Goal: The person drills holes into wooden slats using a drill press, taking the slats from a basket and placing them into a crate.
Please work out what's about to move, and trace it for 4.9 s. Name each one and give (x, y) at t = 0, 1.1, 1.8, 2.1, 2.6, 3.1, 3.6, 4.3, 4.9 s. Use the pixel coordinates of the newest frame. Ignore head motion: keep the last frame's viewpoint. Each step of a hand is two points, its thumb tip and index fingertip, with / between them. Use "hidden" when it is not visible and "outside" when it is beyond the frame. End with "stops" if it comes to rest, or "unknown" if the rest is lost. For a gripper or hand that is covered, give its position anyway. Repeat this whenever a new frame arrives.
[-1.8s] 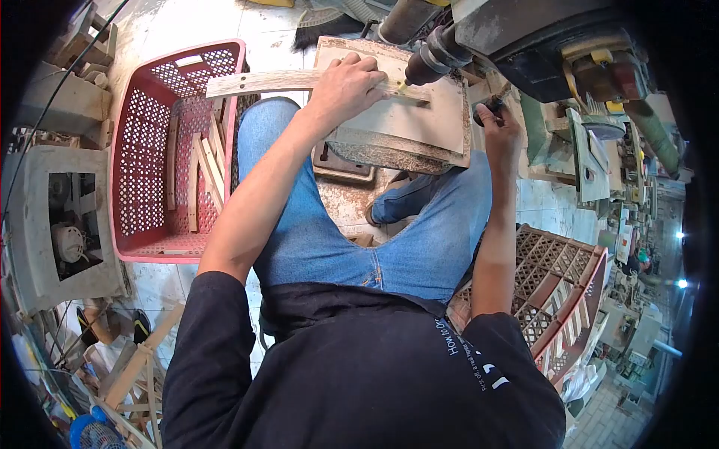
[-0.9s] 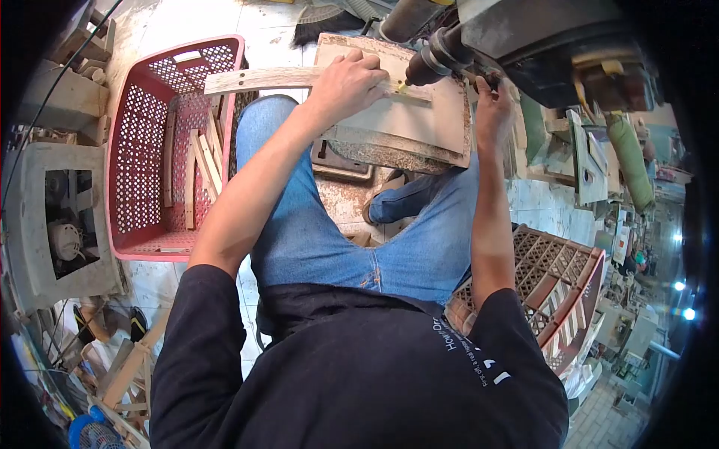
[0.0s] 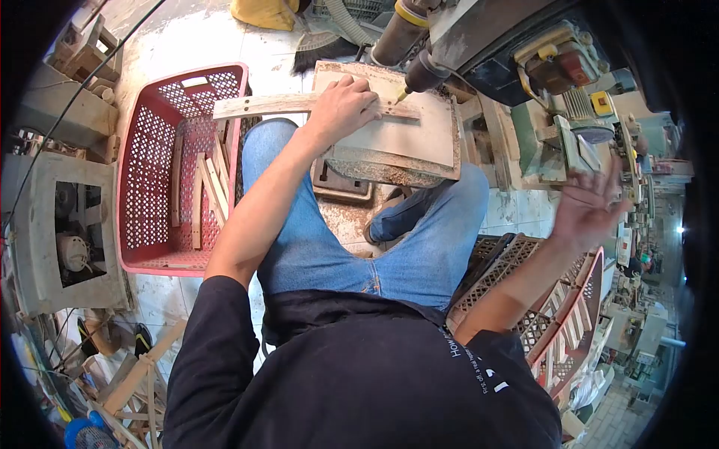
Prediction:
wooden slat: (315, 103) (218, 176) hidden hidden hidden hidden hidden hidden hidden
left hand: (376, 115)/(373, 98) (217, 120)/(219, 113) (294, 106)/(293, 102) (301, 110)/(296, 104) (304, 118)/(300, 109) (303, 114)/(303, 106) (305, 115)/(305, 107) (298, 110)/(299, 105) (350, 249)/(348, 206)
right hand: (629, 203)/(612, 155) (495, 179)/(487, 172) (601, 307)/(598, 302) (561, 304)/(566, 296) (559, 269)/(568, 253) (497, 216)/(506, 192) (508, 220)/(518, 197) (552, 245)/(568, 226) (374, 253)/(379, 212)

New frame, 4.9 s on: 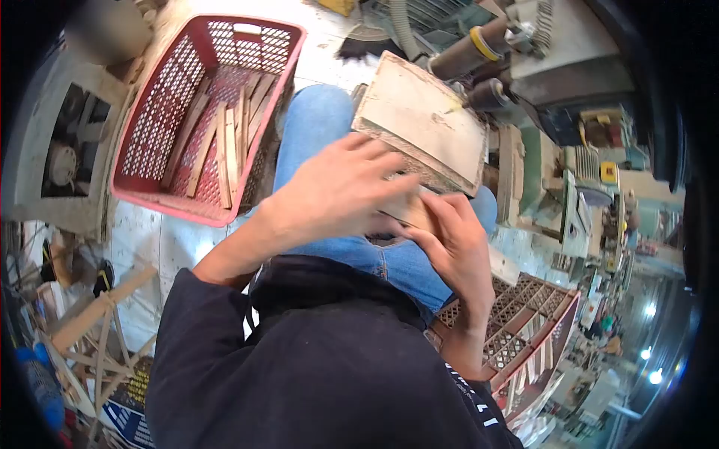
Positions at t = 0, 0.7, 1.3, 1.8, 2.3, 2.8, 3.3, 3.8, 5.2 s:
wooden slat: (418, 213) (399, 115) (380, 90) stops
drill press feed lever with black grip: hidden hidden hidden hidden hidden hidden (651, 187) (629, 216) (604, 223)
left hand: (402, 220)/(416, 179) (349, 100)/(353, 76) (429, 122)/(431, 104) stops
right hand: (415, 231)/(430, 196) (454, 159)/(464, 144) (444, 137)/(458, 121) (446, 133)/(461, 117) (450, 132)/(461, 117) (651, 153)/(648, 136) (680, 174)/(672, 149) (650, 219)/(643, 204) (623, 226)/(625, 205)

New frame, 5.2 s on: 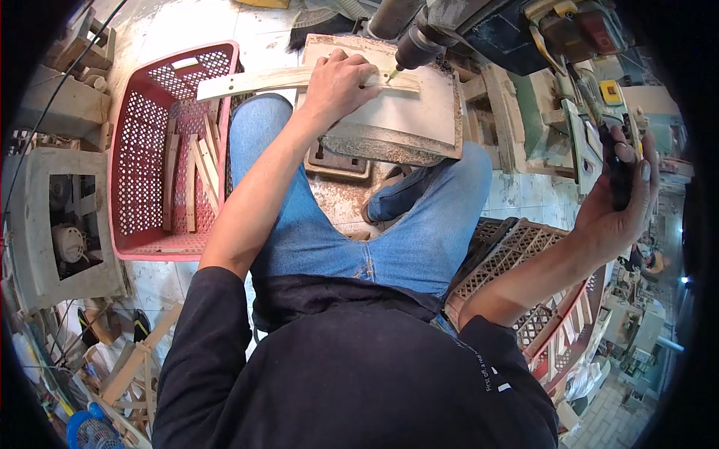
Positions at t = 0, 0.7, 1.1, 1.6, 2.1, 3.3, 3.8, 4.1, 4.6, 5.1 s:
wooden slat: (308, 77) (307, 78) (307, 78) (307, 78) (306, 78) (305, 78) (304, 77) (305, 78) (306, 78) (315, 108)
drill press feed lever with black grip: (618, 168) (573, 168) (507, 141) (486, 113) (479, 100) (474, 73) (475, 80) (508, 141) hidden hidden
left hand: (375, 90)/(372, 70) (376, 90)/(372, 71) (375, 90)/(371, 72) (376, 90)/(370, 72) (375, 90)/(371, 73) (375, 87)/(373, 70) (374, 89)/(372, 71) (374, 89)/(372, 71) (376, 89)/(367, 70) (371, 138)/(373, 118)
right hand: (644, 170)/(641, 138) (595, 167)/(597, 134) (504, 145)/(498, 134) (477, 112)/(478, 111) (469, 96)/(472, 98) (466, 68)/(473, 68) (467, 77)/(472, 77) (505, 141)/(493, 130) (621, 197)/(597, 133) (431, 145)/(433, 126)

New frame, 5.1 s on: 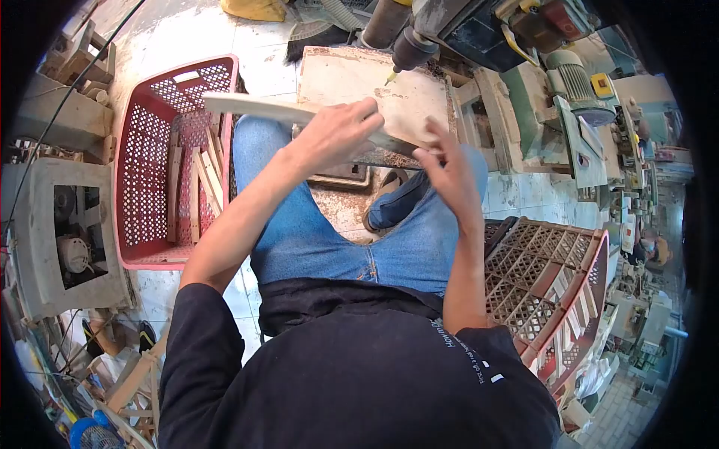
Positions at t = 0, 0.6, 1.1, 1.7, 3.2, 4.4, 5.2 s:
wooden slat: (315, 117) (276, 140) (98, 146) (213, 138) (307, 88) stops
drill press feed lever with black grip: hidden hidden hidden hidden hidden (642, 114) (628, 143)
left hand: (369, 143)/(369, 124) (266, 146)/(260, 131) (105, 161)/(135, 135) (159, 140)/(183, 114) (370, 98)/(367, 81) stops
right hand: (426, 147)/(426, 128) (430, 132)/(445, 108) (294, 177)/(294, 135) (316, 118)/(306, 125) (587, 57)/(575, 42) (658, 108)/(644, 82) (652, 147)/(630, 113)

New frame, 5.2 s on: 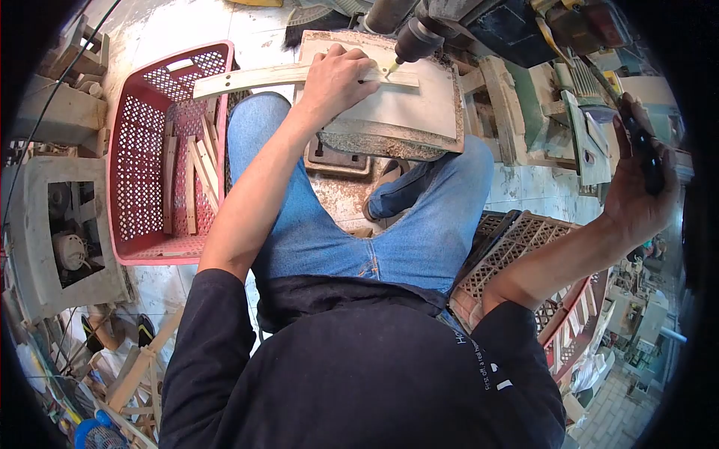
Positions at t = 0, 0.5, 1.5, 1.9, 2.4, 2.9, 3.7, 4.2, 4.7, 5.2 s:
drill press feed lever with black grip: (645, 153) (633, 158) (620, 165) (611, 168) (587, 167) (513, 138) (482, 103) (478, 89) (475, 77) (474, 69)
right hand: (668, 160)/(649, 123) (656, 161)/(643, 126) (644, 167)/(639, 127) (636, 174)/(629, 157) (612, 176)/(608, 133) (511, 144)/(508, 129) (475, 101)/(478, 96) (470, 87)/(472, 87) (464, 77)/(473, 76) (464, 65)/(472, 64)

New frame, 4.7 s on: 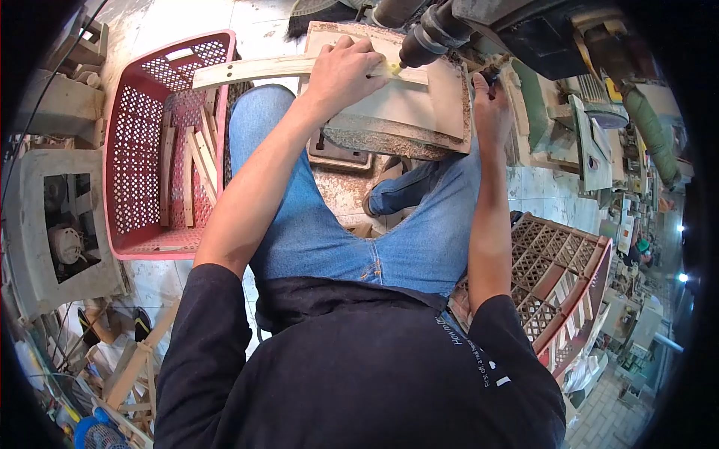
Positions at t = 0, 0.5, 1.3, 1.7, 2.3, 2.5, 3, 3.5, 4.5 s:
wooden slat: (309, 66) (308, 66) (311, 67) (311, 72) (265, 112) (229, 113) (170, 152) hidden hidden
left hand: (382, 80)/(377, 60) (381, 79)/(378, 60) (383, 80)/(380, 59) (372, 93)/(364, 72) (334, 91)/(303, 104) (245, 80)/(250, 105) (174, 114)/(157, 114) (264, 57)/(268, 50) (276, 61)/(280, 55)
right hand: (475, 77)/(483, 76) (476, 65)/(483, 64) (658, 253)/(656, 172) (574, 171)/(552, 139) (515, 158)/(506, 149) (514, 161)/(506, 151) (511, 156)/(501, 147) (606, 278)/(600, 264) (559, 305)/(566, 299)

